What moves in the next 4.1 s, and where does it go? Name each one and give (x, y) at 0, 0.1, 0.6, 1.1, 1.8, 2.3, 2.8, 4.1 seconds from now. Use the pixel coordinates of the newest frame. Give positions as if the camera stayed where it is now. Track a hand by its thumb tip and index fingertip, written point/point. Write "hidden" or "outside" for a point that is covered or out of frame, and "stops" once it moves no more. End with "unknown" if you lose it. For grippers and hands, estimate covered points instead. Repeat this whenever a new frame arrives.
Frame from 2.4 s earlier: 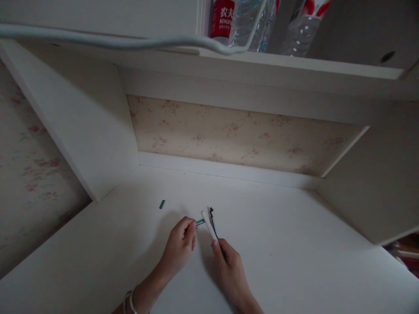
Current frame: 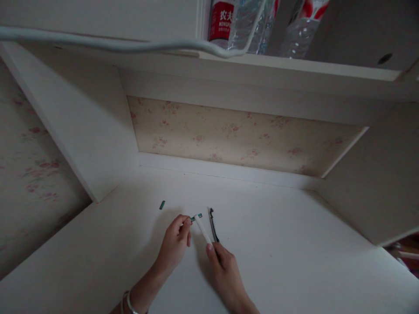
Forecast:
white toothbrush: (208, 242) (208, 240) (211, 238) (251, 227) (277, 239) stops
green razor blade cartridge: (196, 217) (197, 219) (199, 221) (200, 220) (204, 224) (209, 233) (211, 236) (283, 233)
left hand: (192, 219)/(194, 227) (194, 220)/(194, 229) (194, 221)/(195, 230) (195, 221)/(196, 231) (198, 225)/(198, 235) (204, 231)/(203, 243) (206, 234)/(204, 246) (210, 241)/(194, 253)
right hand: (208, 245)/(207, 261) (209, 244)/(208, 260) (212, 242)/(210, 256) (253, 228)/(248, 225) (276, 237)/(275, 238) (259, 234)/(256, 229) (215, 241)/(211, 232) (283, 233)/(283, 237)

